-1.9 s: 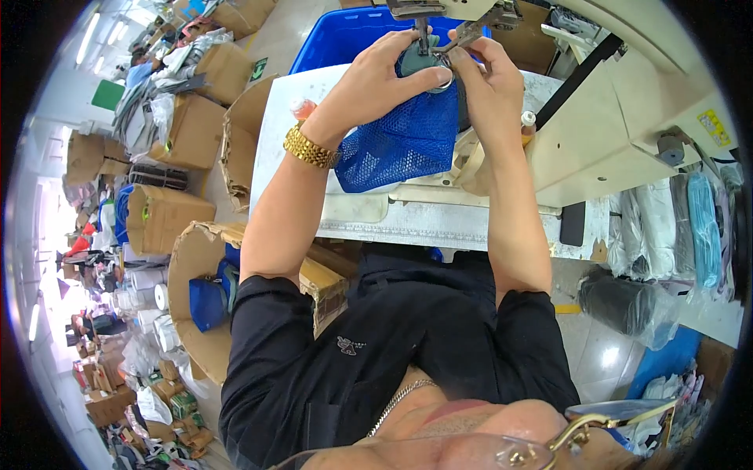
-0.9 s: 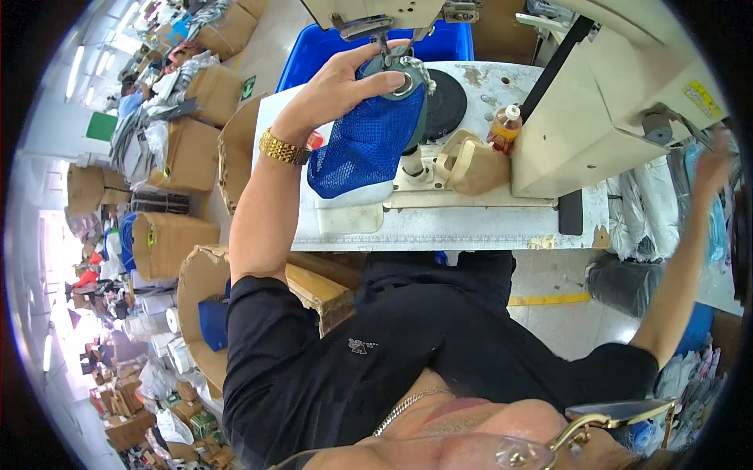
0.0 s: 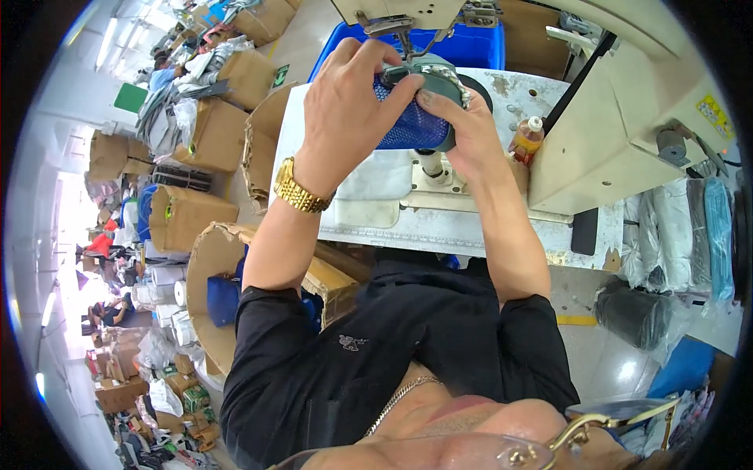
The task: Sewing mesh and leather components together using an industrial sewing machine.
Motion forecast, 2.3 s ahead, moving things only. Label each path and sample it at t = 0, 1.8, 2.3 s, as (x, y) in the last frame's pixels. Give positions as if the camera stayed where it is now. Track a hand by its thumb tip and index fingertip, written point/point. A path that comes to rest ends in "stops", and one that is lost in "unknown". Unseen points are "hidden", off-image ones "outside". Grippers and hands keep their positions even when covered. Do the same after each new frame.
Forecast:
left hand: (415, 83)/(389, 75) (411, 77)/(402, 54) (420, 66)/(411, 50)

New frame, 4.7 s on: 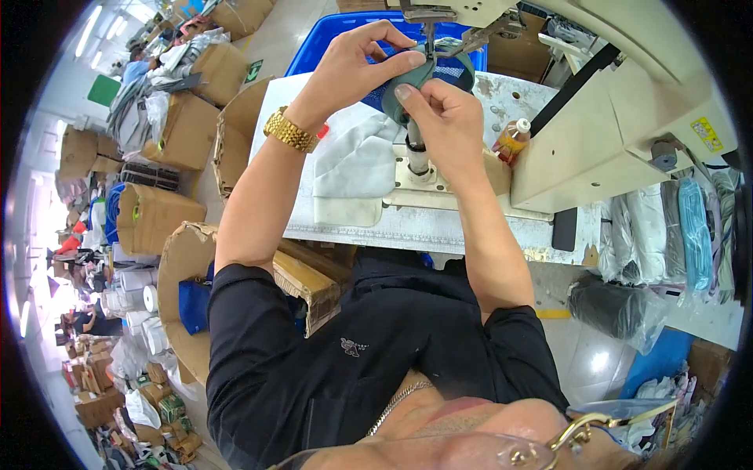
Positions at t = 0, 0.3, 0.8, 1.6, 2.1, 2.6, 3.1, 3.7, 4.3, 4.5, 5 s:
blue mesh pouch with green leather trim: (409, 75) (404, 78) (392, 84) (370, 110) (368, 99) (365, 88) (369, 90) (372, 104) (373, 108) (374, 108) (376, 120)
left hand: (419, 64)/(410, 51) (420, 64)/(405, 53) (411, 75)/(413, 61) (410, 79)/(415, 54) (414, 103)/(420, 61) (405, 107)/(420, 77) (414, 99)/(419, 63) (414, 81)/(416, 44) (418, 76)/(417, 41) (418, 66)/(417, 39) (410, 55)/(426, 35)
right hand: (401, 92)/(410, 107) (404, 92)/(421, 116) (390, 128)/(398, 106) (409, 136)/(412, 91) (415, 124)/(412, 87) (418, 108)/(412, 86) (428, 96)/(416, 84) (424, 89)/(413, 81) (423, 88)/(410, 90) (421, 83)/(409, 91) (409, 90)/(410, 102)

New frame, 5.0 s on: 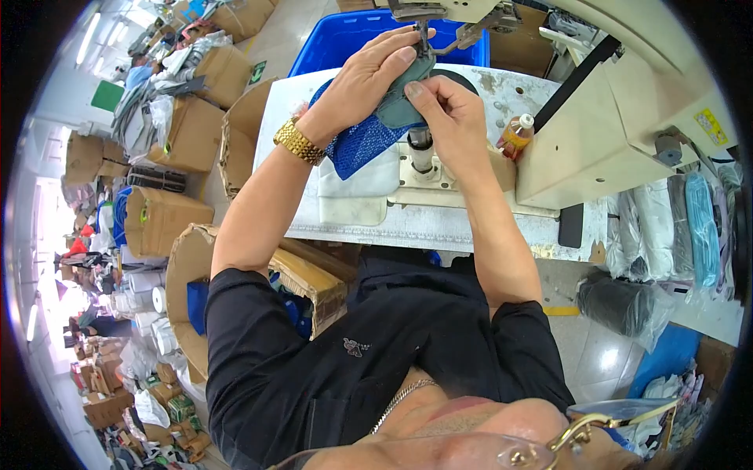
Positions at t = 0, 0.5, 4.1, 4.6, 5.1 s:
blue mesh pouch with green leather trim: (376, 120) (394, 132) (433, 208) (433, 231) (390, 97)
left hand: (408, 54)/(424, 33) (408, 53)/(424, 39) (453, 155)/(444, 132) (460, 172)/(462, 160) (410, 36)/(406, 13)
right hand: (409, 89)/(411, 101) (424, 80)/(424, 94) unknown

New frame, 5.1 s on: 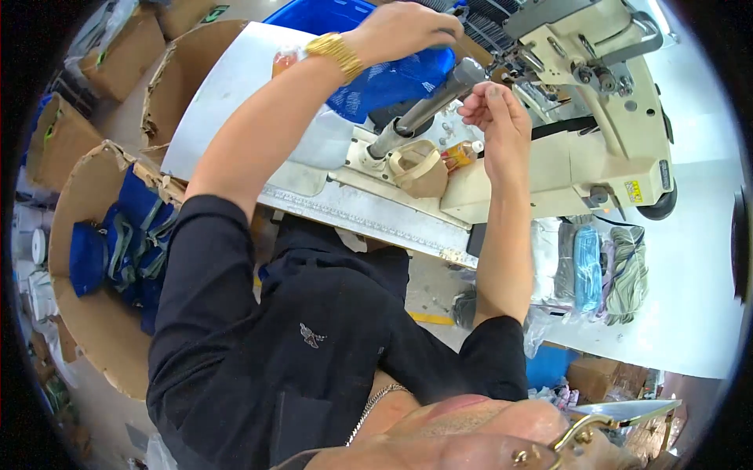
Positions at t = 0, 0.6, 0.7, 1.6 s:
blue mesh pouch with green leather trim: (394, 80) (362, 113) (362, 89) hidden
left hand: (448, 44)/(453, 26) (428, 60)/(427, 54) (418, 36)/(421, 28) (456, 96)/(460, 92)
right hand: (487, 89)/(469, 91) (481, 111)/(460, 116) (480, 111)/(459, 117) (675, 205)/(677, 197)

